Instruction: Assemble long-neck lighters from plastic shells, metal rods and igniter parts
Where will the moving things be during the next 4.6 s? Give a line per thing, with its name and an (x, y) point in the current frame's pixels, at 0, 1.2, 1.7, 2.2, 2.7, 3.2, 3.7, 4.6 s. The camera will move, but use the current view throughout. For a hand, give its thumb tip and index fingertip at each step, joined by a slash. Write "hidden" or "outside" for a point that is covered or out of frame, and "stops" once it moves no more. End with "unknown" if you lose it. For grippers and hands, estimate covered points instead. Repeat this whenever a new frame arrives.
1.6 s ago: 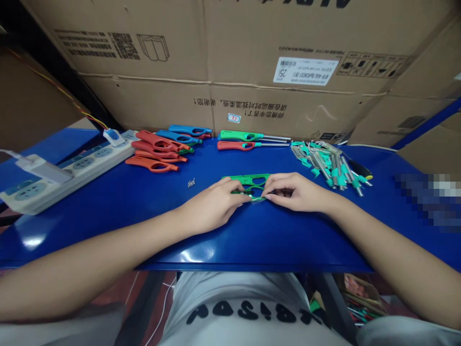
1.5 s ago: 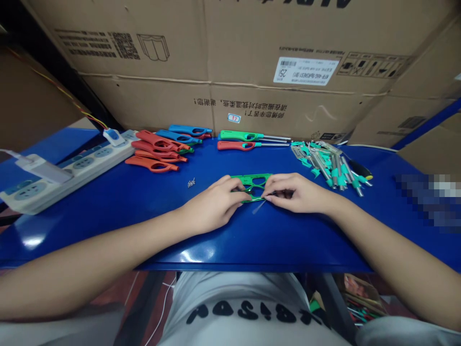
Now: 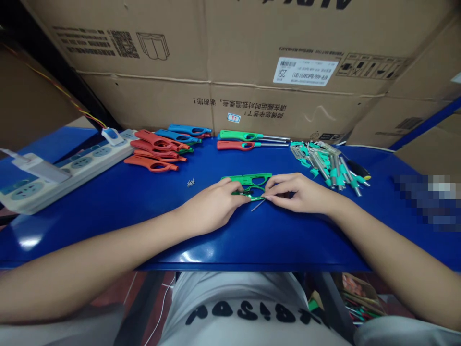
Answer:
teal plastic trigger piece: hidden hidden hidden hidden hidden (296, 163) (281, 177) (261, 196)
right hand: (269, 199)/(265, 205) (261, 195)/(261, 197) (260, 195)/(260, 200) (279, 175)/(275, 175) (313, 157)/(316, 153) (298, 164)/(301, 167) (283, 181)/(289, 182) (270, 198)/(268, 201)

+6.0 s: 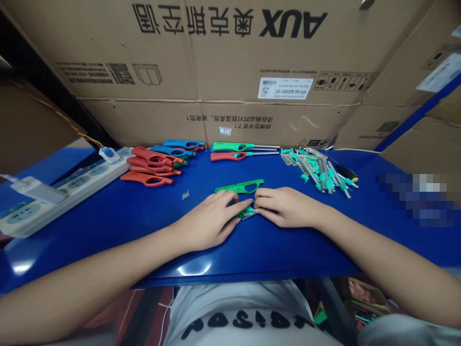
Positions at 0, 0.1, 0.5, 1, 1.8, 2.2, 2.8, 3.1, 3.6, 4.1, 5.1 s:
small white and metal igniter part: hidden hidden hidden hidden hidden (278, 165) (277, 174) (261, 177) (249, 200) (247, 201) (239, 190)
left hand: (238, 219)/(253, 205) (239, 219)/(253, 207) (238, 220)/(254, 207) (238, 218)/(245, 201) (239, 216)/(247, 206) (239, 218)/(245, 207) (237, 214)/(247, 206) (245, 211)/(249, 191) (249, 211)/(256, 201) (247, 207)/(251, 203) (242, 195)/(239, 201)
right hand: (258, 211)/(259, 213) (258, 211)/(260, 214) (258, 212)/(258, 214) (263, 196)/(260, 197) (283, 172)/(283, 169) (280, 171)/(278, 172) (281, 176)/(279, 173) (261, 187)/(265, 186) (249, 208)/(249, 206) (249, 209)/(248, 207) (257, 207)/(256, 208)

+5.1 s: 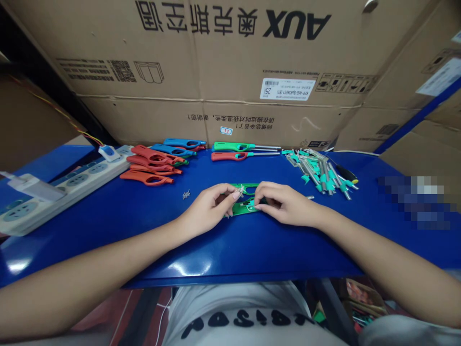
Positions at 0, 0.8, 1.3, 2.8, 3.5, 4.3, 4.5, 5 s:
small white and metal igniter part: (241, 190) (243, 203) (244, 203) (244, 203) (244, 204) (245, 205) (246, 199) (248, 199)
left hand: (243, 195)/(240, 201) (245, 202)/(242, 212) (244, 203)/(238, 215) (245, 202)/(237, 215) (244, 203)/(239, 215) (245, 203)/(235, 219) (246, 200)/(240, 212) (248, 204)/(250, 207)
right hand: (258, 207)/(257, 208) (256, 203)/(257, 207) (255, 205)/(256, 207) (255, 204)/(254, 206) (255, 204)/(255, 207) (252, 208)/(255, 211) (253, 202)/(255, 205) (253, 197)/(256, 200)

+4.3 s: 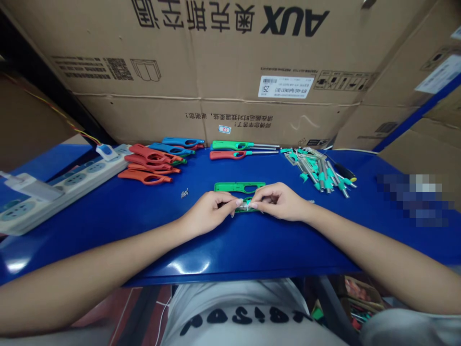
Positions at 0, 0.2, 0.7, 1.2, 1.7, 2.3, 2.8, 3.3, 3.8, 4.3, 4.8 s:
left hand: (243, 201)/(234, 217) (244, 199)/(239, 210) (246, 203)/(248, 205) (245, 205)/(245, 212) (246, 204)/(247, 204) (244, 202)/(246, 201) (244, 204)/(246, 201) (238, 206)/(235, 205) (236, 207)/(239, 205) stops
right hand: (250, 206)/(253, 210) (251, 201)/(253, 204) (250, 196)/(255, 198) (247, 202)/(254, 202) (249, 197)/(256, 198) (250, 189)/(255, 197) (248, 195)/(253, 195) (258, 179)/(254, 183) (257, 180)/(254, 184) stops

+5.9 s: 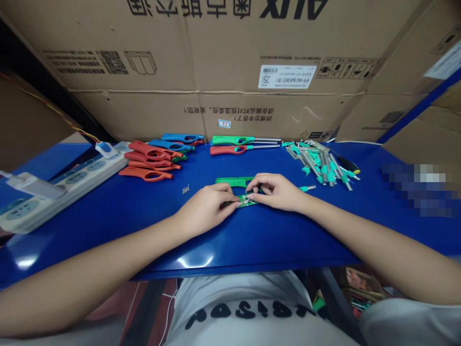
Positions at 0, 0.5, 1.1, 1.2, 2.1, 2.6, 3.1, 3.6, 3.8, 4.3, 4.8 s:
right hand: (248, 197)/(247, 194) (248, 198)/(247, 194) (248, 199)/(247, 194) (248, 199)/(247, 194) (261, 204)/(265, 200) (265, 207)/(262, 201) (265, 203)/(261, 199) (261, 203)/(258, 197) (264, 202)/(259, 198) (268, 200)/(262, 196) (266, 197)/(262, 194)

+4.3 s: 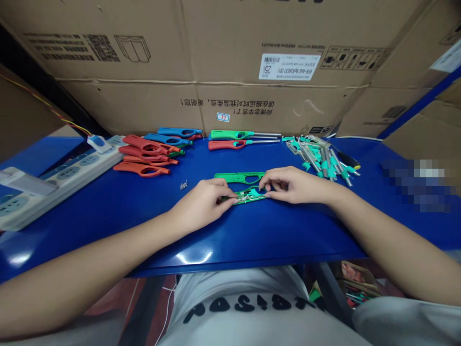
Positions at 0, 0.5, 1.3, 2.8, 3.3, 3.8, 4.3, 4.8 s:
green lighter shell cover: (238, 178) (238, 178) (247, 177) (251, 184) (249, 189) (250, 193) stops
left hand: (236, 200)/(241, 200) (236, 200)/(241, 200) (236, 196)/(239, 196) (235, 191)/(242, 180) (236, 199)/(243, 188) (236, 201)/(243, 191) stops
right hand: (268, 196)/(261, 192) (266, 193)/(262, 190) (270, 183)/(266, 183) (268, 184)/(263, 178) (266, 187)/(257, 181) (264, 203)/(260, 189) stops

